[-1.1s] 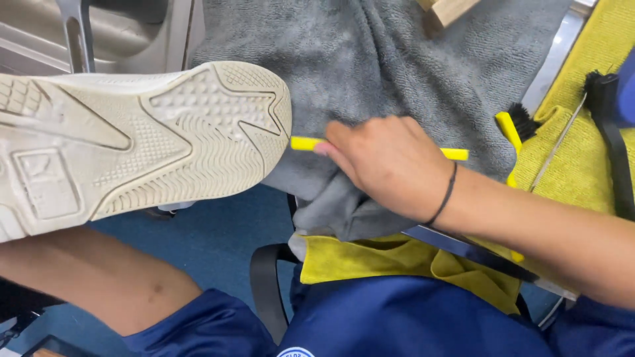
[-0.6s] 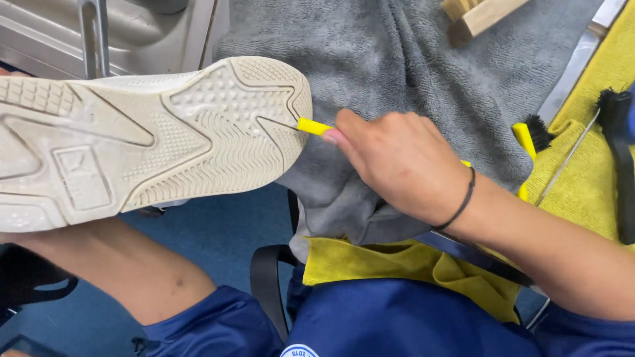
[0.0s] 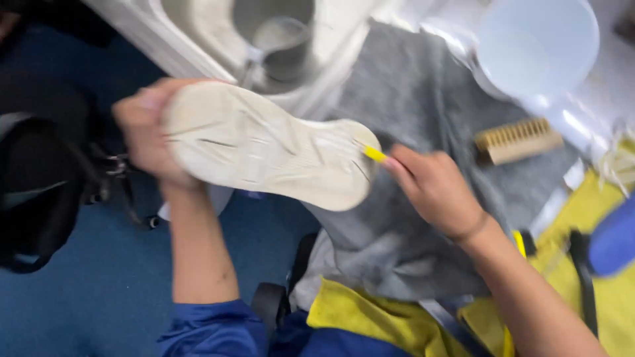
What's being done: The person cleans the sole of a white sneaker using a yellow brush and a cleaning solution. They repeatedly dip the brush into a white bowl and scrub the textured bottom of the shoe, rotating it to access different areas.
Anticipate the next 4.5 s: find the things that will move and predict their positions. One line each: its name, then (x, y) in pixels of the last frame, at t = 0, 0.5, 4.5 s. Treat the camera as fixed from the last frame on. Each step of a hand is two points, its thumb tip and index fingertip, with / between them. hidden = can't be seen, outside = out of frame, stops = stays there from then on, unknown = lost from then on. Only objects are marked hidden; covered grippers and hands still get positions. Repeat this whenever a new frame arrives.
white sneaker: (270, 145) (277, 158) (269, 173)
thin yellow-handled cleaning tool: (407, 169) (422, 157) (486, 145)
left hand: (144, 115)/(160, 109) (174, 100)/(227, 95) (199, 128)/(245, 112)
right hand: (386, 165)/(404, 177) (409, 152)/(428, 168) (467, 167)/(480, 144)

